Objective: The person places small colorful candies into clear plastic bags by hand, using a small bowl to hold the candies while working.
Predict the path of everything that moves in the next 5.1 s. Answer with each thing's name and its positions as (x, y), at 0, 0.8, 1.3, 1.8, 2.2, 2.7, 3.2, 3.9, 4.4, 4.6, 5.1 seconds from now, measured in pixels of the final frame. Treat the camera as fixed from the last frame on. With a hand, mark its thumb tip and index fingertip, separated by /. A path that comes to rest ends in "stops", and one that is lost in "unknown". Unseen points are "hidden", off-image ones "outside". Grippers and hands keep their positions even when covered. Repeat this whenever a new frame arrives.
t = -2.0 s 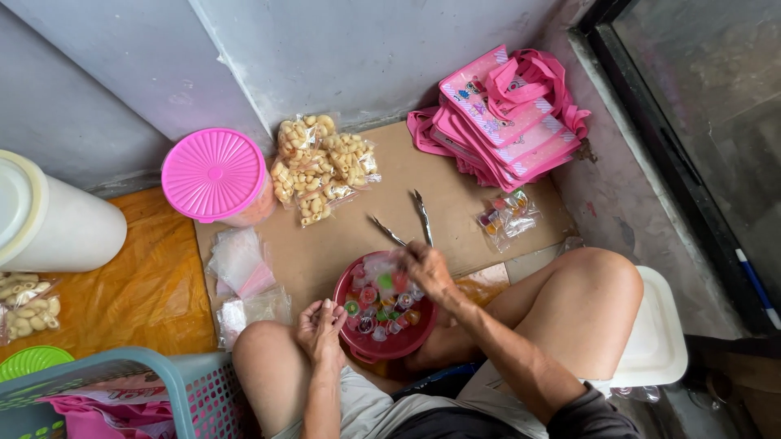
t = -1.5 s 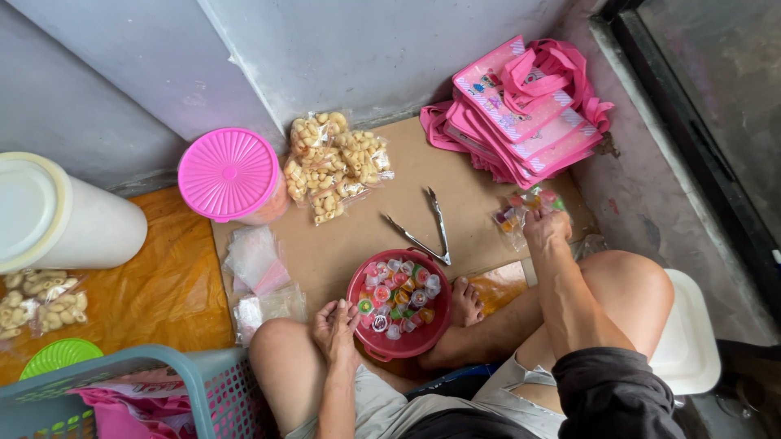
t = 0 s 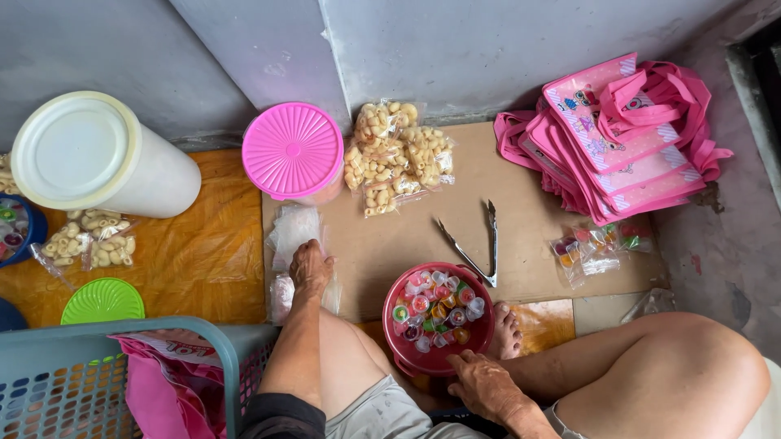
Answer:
clear plastic candy bag: (297, 232) (397, 285) (425, 338) (413, 326) (396, 333) (389, 328) (379, 326) (392, 327) stops
left hand: (332, 258)/(316, 252) (394, 318)/(393, 320) (433, 340)/(434, 333) (434, 349)/(426, 332) (421, 323)/(412, 322) (409, 315)/(404, 314) (395, 308)/(390, 313) (406, 315)/(404, 314) (420, 318)/(408, 305) (395, 308)/(396, 307) (378, 309)/(385, 297)
right hand: (451, 389)/(449, 362) (451, 320)/(424, 321) (437, 342)/(438, 336) (443, 345)/(449, 335) (449, 328)/(448, 318) (431, 329)/(432, 312) (412, 323)/(410, 307) (416, 329)/(414, 316) (418, 333)/(418, 328) (416, 336)/(414, 331) (419, 338)/(414, 344)

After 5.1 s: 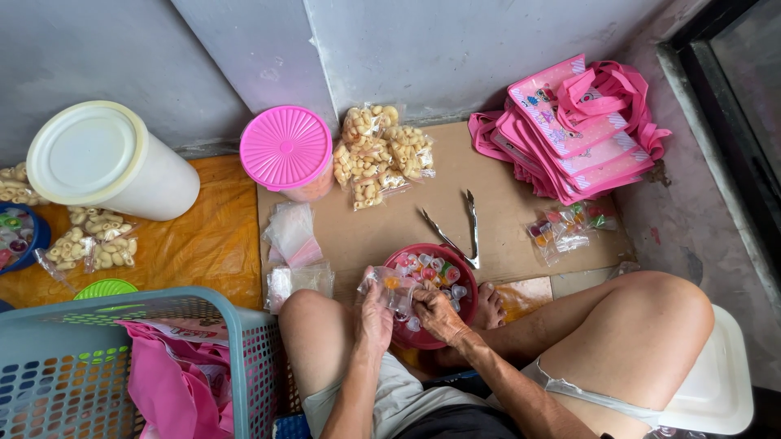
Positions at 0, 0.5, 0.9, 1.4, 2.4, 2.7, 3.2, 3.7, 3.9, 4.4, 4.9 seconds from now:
orange jelly candy: (390, 282) (385, 277) (372, 276) (374, 279) (364, 281) (360, 283) (369, 279) (364, 280) (365, 279) (372, 275) (377, 274)
orange jelly candy: hidden hidden hidden hidden (421, 279) (409, 288) (405, 290) (395, 289) (391, 288) (382, 287) hidden
left hand: (372, 277)/(378, 269) (388, 285)/(385, 279) (373, 282)/(375, 276) (381, 283)/(377, 279) (388, 287)/(371, 282) (382, 283)/(366, 284) (396, 279)/(377, 278) (394, 280)/(372, 274) (396, 281)/(372, 274) (368, 279)/(372, 277) (388, 280)/(383, 271)
right hand: (411, 300)/(406, 306) (410, 308)/(406, 307) (420, 302)/(404, 304) (430, 297)/(429, 287) (424, 279)/(426, 280) (416, 285)/(416, 287) (408, 288)/(409, 290) (398, 297)/(399, 288) (402, 297)/(403, 292) (413, 304)/(395, 295) (408, 304)/(387, 299)

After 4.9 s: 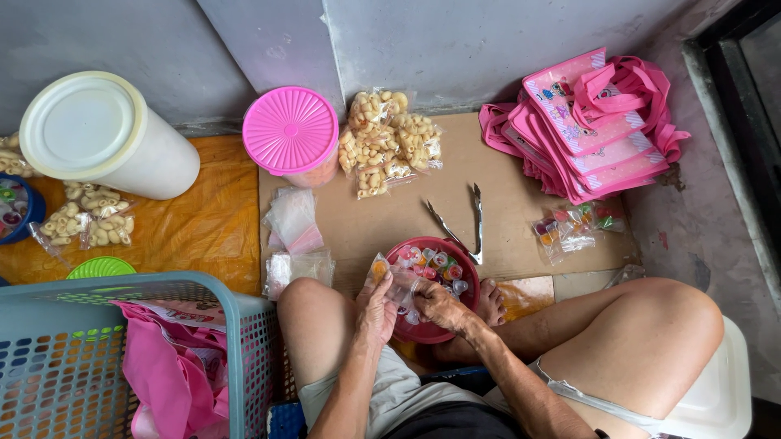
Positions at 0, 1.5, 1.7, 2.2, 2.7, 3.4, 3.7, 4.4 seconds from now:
clear plastic candy bag: (394, 279) (378, 281) (375, 280) (383, 278) (378, 281) (386, 276) (386, 274) (391, 278)
orange jelly candy: (379, 266) (362, 274) (357, 273) (365, 271) (360, 274) (368, 268) (368, 268) (376, 272)
orange jelly candy: hidden (361, 289) (356, 286) (369, 285) (364, 290) (371, 285) (372, 284) (380, 288)
pink jelly candy: hidden hidden hidden hidden (411, 279) (404, 277) (402, 277) (390, 274)
left hand: (390, 272)/(386, 263) (379, 270)/(370, 271) (376, 271)/(364, 273) (397, 277)/(376, 266) (391, 275)/(371, 272) (404, 274)/(377, 267) (401, 276)/(377, 267) (405, 283)/(387, 272)
right hand: (411, 298)/(389, 292) (409, 304)/(408, 291) (408, 295)/(402, 284) (423, 301)/(422, 297) (422, 275)/(418, 271) (413, 275)/(411, 272) (404, 284)/(407, 273) (412, 293)/(413, 284)

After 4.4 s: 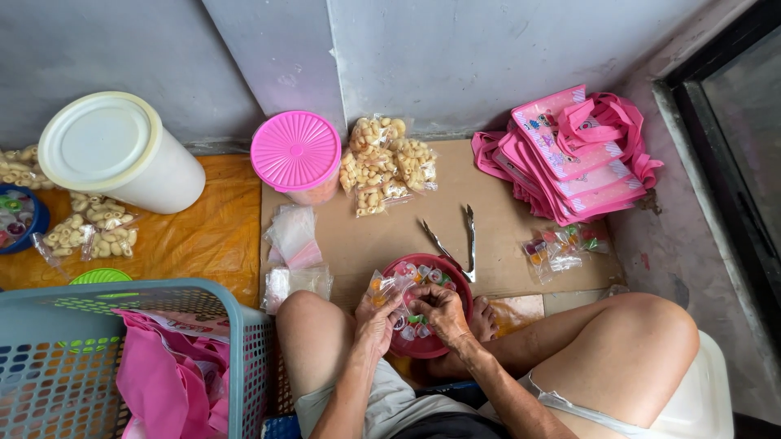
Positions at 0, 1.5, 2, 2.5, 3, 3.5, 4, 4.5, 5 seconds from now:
orange jelly candy: (375, 284) (357, 283) (360, 282) (366, 281) (365, 280) (364, 278) (365, 277) hidden hidden
orange jelly candy: (378, 299) (360, 295) (363, 295) (368, 295) (369, 294) (369, 292) (370, 291) hidden hidden
pink jelly candy: (388, 285) (372, 286) (374, 283) (380, 282) (380, 281) (379, 281) (380, 280) hidden hidden
left hand: (403, 294)/(385, 284) (378, 286)/(375, 285) (387, 289)/(374, 284) (397, 291)/(377, 281) (401, 289)/(378, 280) (401, 289)/(378, 279) (395, 284)/(378, 277) (382, 280)/(377, 281) (391, 285)/(396, 289)
right hand: (409, 303)/(410, 295) (384, 324)/(390, 308) (405, 307)/(403, 297) (408, 296)/(412, 279) (403, 297)/(402, 287) (403, 298)/(402, 293) (399, 298)/(397, 293) (416, 281)/(413, 288) (418, 283)/(423, 273)

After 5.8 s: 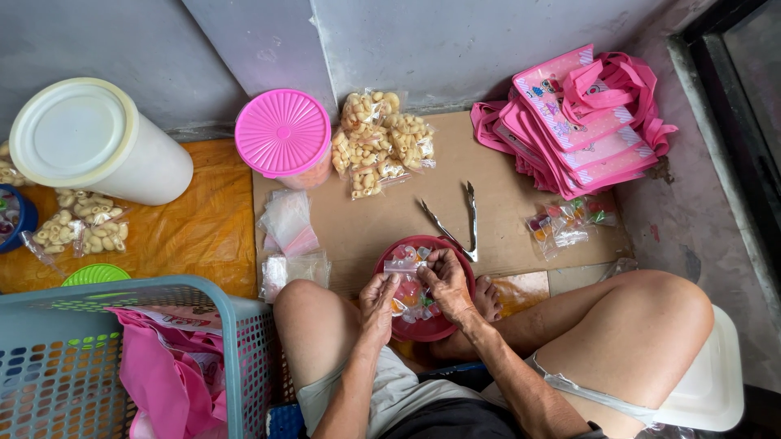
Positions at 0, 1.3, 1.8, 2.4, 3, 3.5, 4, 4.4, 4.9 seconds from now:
clear plastic candy bag: (404, 280) (411, 290) (413, 294) (417, 300) (409, 287) (411, 292) (412, 287) (413, 284) (407, 283)
left hand: (398, 274)/(401, 276) (408, 274)/(410, 280) (412, 276)/(414, 283) (416, 283)/(417, 287) (403, 275)/(403, 278) (407, 279)/(406, 277) (398, 280)/(398, 278) (397, 278)/(397, 276) (405, 276)/(408, 275)
right hand: (420, 268)/(429, 259) (416, 275)/(425, 261) (417, 280)/(424, 263) (414, 285)/(420, 265) (416, 276)/(426, 261) (414, 281)/(422, 265) (420, 274)/(429, 260) (423, 270)/(433, 257) (421, 266)/(427, 257)

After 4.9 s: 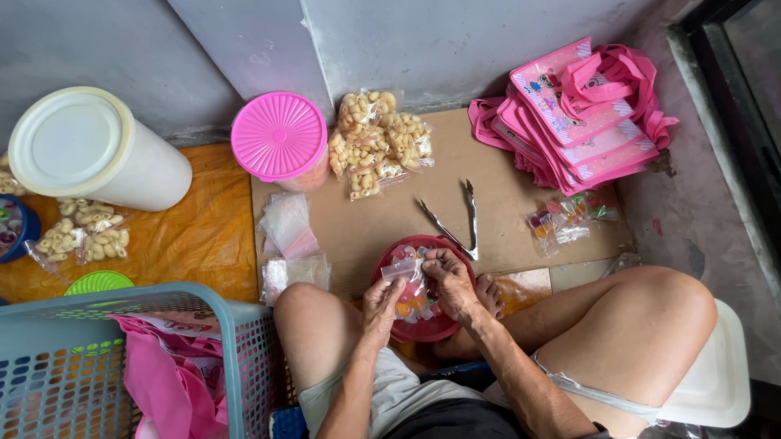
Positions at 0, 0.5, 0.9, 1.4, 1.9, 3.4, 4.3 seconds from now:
clear plastic candy bag: (406, 284) (402, 274) (446, 234) (575, 210) stops
empty clear plastic bag: hidden hidden hidden hidden (284, 218) (284, 218) (385, 286)
left hand: (404, 278)/(407, 276) (416, 289)/(399, 274) (405, 285)/(391, 273) (388, 282)/(381, 280) (367, 257)/(352, 255) (284, 236)/(282, 234) (402, 294)/(391, 293)
right hand: (421, 266)/(427, 257) (407, 285)/(411, 275) (449, 233)/(453, 226) (581, 214)/(584, 226) (449, 258)/(464, 239) (445, 265)/(464, 235) (412, 281)/(422, 295)

